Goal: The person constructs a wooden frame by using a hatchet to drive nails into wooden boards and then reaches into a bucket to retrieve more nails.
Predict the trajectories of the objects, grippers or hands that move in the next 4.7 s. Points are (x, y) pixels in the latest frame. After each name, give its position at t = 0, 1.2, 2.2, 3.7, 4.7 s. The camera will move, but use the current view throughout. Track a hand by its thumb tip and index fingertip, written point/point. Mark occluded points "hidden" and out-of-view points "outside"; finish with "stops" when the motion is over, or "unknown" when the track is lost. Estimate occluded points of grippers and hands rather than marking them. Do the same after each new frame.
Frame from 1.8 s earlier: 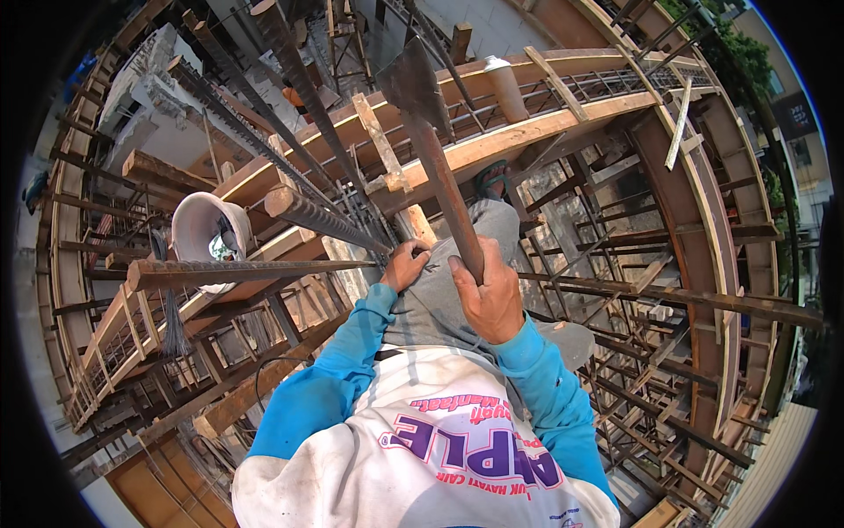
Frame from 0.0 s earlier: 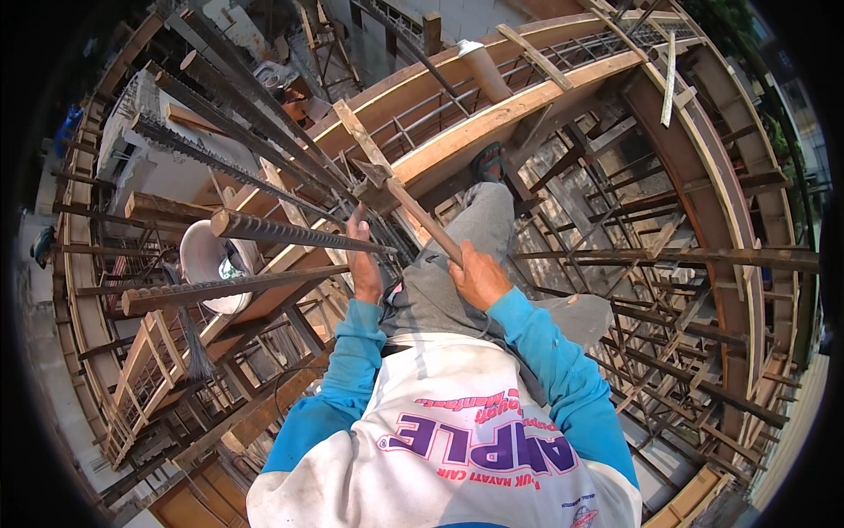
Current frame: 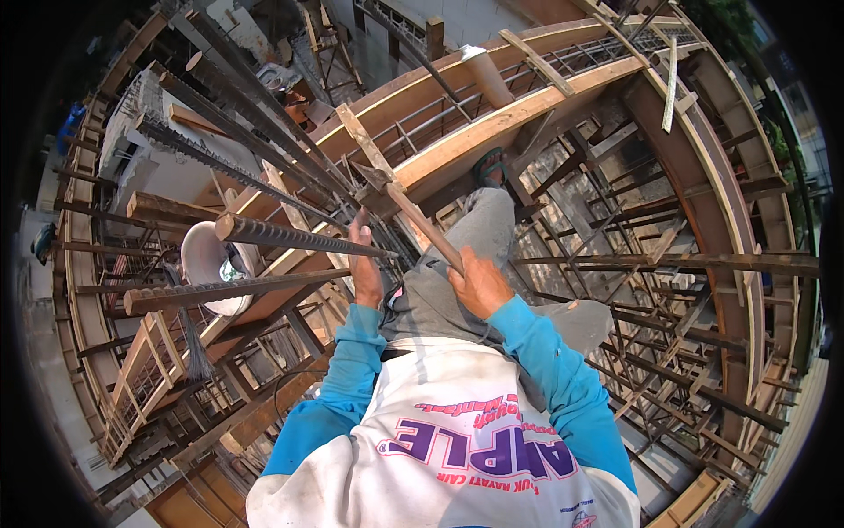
wooden-handled hatchet: (409, 211) (386, 162) (433, 220) (480, 217) (481, 214)
right hand: (450, 274)/(462, 261) (429, 257)/(442, 248) (448, 274)/(451, 276) (461, 240)/(464, 241) (464, 236)/(465, 238)

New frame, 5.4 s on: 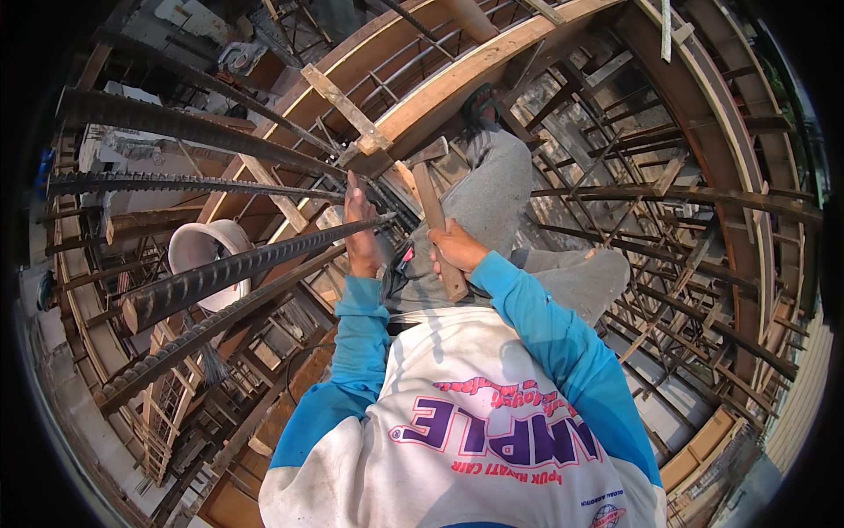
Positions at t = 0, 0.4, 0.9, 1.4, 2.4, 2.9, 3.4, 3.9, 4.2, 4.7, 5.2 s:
wooden-handled hatchet: (431, 205) (476, 173) (478, 176) (485, 181) (454, 202) (455, 209) (461, 180) (439, 211) (433, 216) (474, 188) (516, 200)
left hand: (358, 192)/(353, 173) (352, 193)/(349, 169) (365, 203)/(372, 180) (437, 243)/(422, 229) (406, 237)/(408, 226) (339, 226)/(336, 198) (339, 214)/(343, 170) (340, 211)/(350, 165) (341, 209)/(353, 164) (347, 211)/(350, 167) (395, 247)/(372, 219)
right hand: (437, 220)/(439, 221) (463, 195)/(462, 196) (481, 193)/(478, 195) (486, 190)/(479, 190) (464, 218)/(462, 222) (459, 225)/(458, 226) (450, 210)/(451, 210) (438, 227)/(445, 228) (430, 237)/(432, 236) (476, 209)/(473, 209) (520, 199)/(506, 195)

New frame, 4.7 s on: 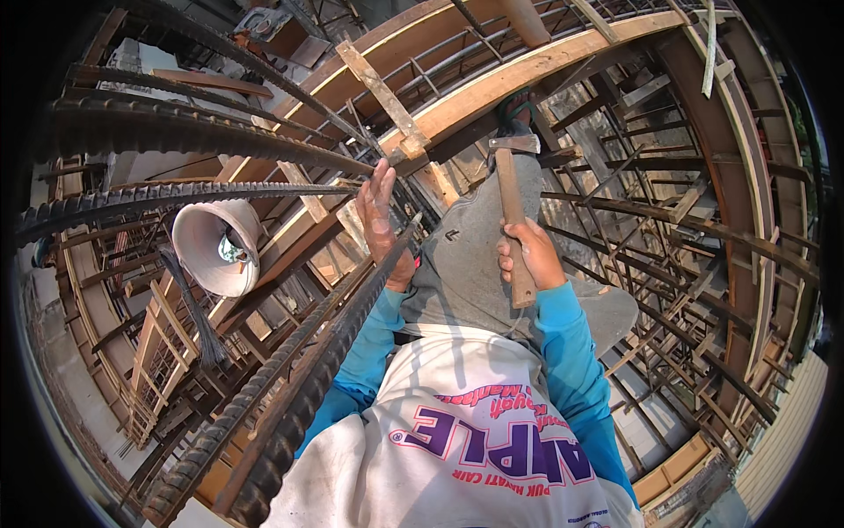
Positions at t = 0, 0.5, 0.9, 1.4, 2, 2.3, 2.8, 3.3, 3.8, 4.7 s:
wooden-handled hatchet: (510, 205) (551, 223) (569, 221) (507, 189) (485, 183) (489, 178) (495, 178) (500, 178) (492, 174) (494, 173)
left hand: (382, 224)/(387, 170) (424, 261)/(402, 226) (444, 258)/(413, 237) (454, 199)/(425, 185) (442, 180)/(405, 177) (460, 199)/(425, 182) (326, 279)/(328, 283) (224, 238)/(223, 235) (231, 225)/(229, 224) (243, 215)/(240, 214)
right hand: (511, 228)/(506, 226) (556, 224)/(540, 216) (575, 230)/(563, 224) (517, 205)/(508, 206) (492, 189)/(486, 193) (496, 184)/(493, 188) (504, 180)/(494, 184) (513, 181)/(503, 183) (515, 185)/(504, 187) (511, 178)/(499, 185)

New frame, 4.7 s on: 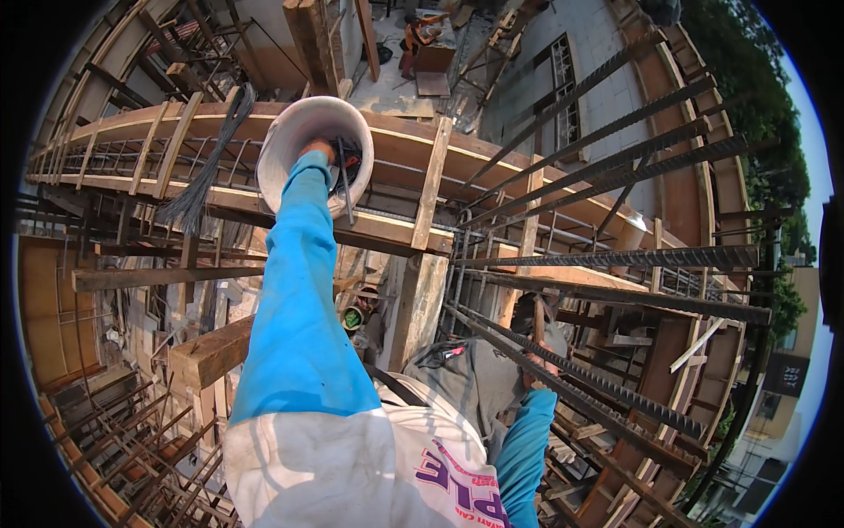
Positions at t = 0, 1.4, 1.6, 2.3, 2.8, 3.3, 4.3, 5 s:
red-handled tool: (351, 161) (351, 161) (351, 161) (351, 161) (332, 178) (322, 170) (319, 185) (339, 186)
green and white packet: hidden (317, 175) (309, 176) (318, 142) (312, 150) stops
left hand: (327, 151)/(323, 146) (315, 133)/(316, 131) (309, 136)/(308, 133) (293, 128)/(293, 136) (309, 193)/(305, 180) (305, 175)/(298, 166) (312, 192)/(306, 180) (296, 190)/(296, 187)

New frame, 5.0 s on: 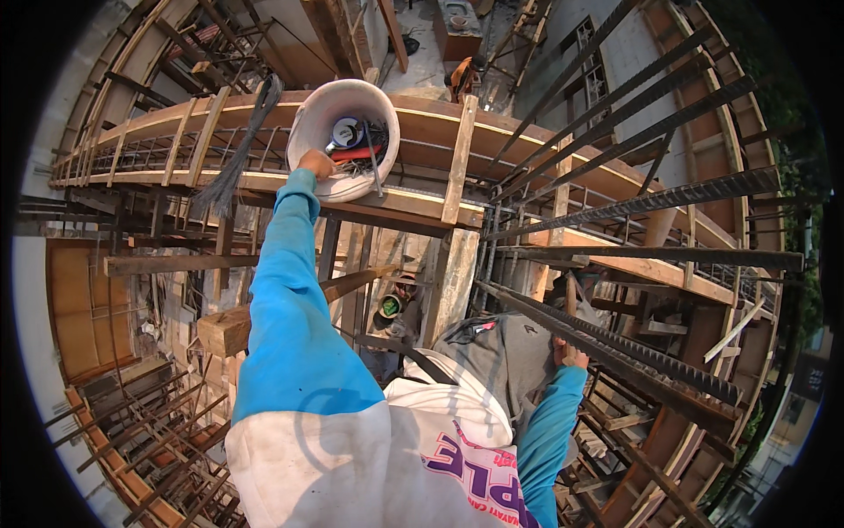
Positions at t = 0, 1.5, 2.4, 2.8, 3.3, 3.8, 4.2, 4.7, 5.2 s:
thin metal rod tool: (373, 161) (352, 169) hidden hidden hidden hidden hidden hidden hidden
left hand: (328, 173)/(329, 170) (353, 166)/(358, 162) (360, 152)/(358, 149) (363, 156)/(365, 152) (370, 153)/(382, 143) (363, 160)/(376, 146) (362, 154)/(371, 143) (355, 148)/(362, 147) (356, 157)/(360, 152)

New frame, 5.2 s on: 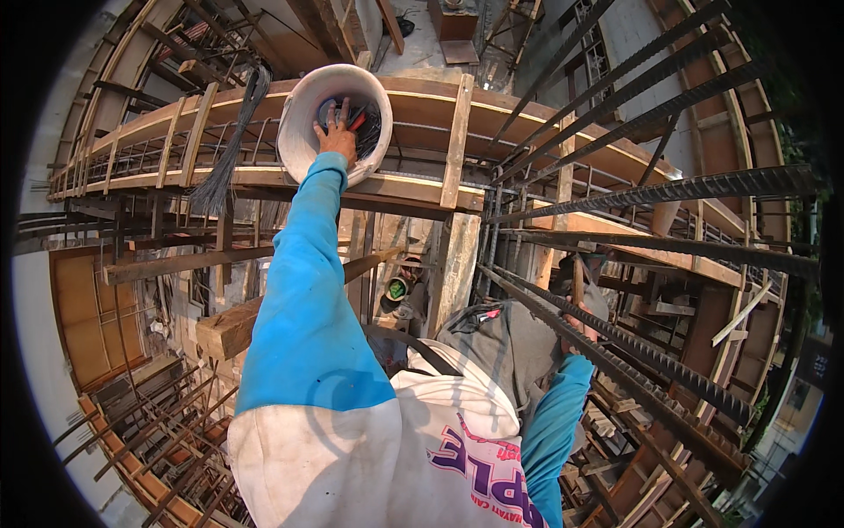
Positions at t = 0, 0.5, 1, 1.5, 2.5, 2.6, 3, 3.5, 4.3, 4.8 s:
left hand: (349, 144)/(354, 138) (349, 142)/(352, 136) (341, 135)/(342, 128) (348, 129)/(350, 123) (343, 138)/(345, 134) (343, 138)/(346, 134) (322, 141)/(319, 138) (347, 159)/(344, 151) (292, 171)/(287, 173) (323, 182)/(324, 182)

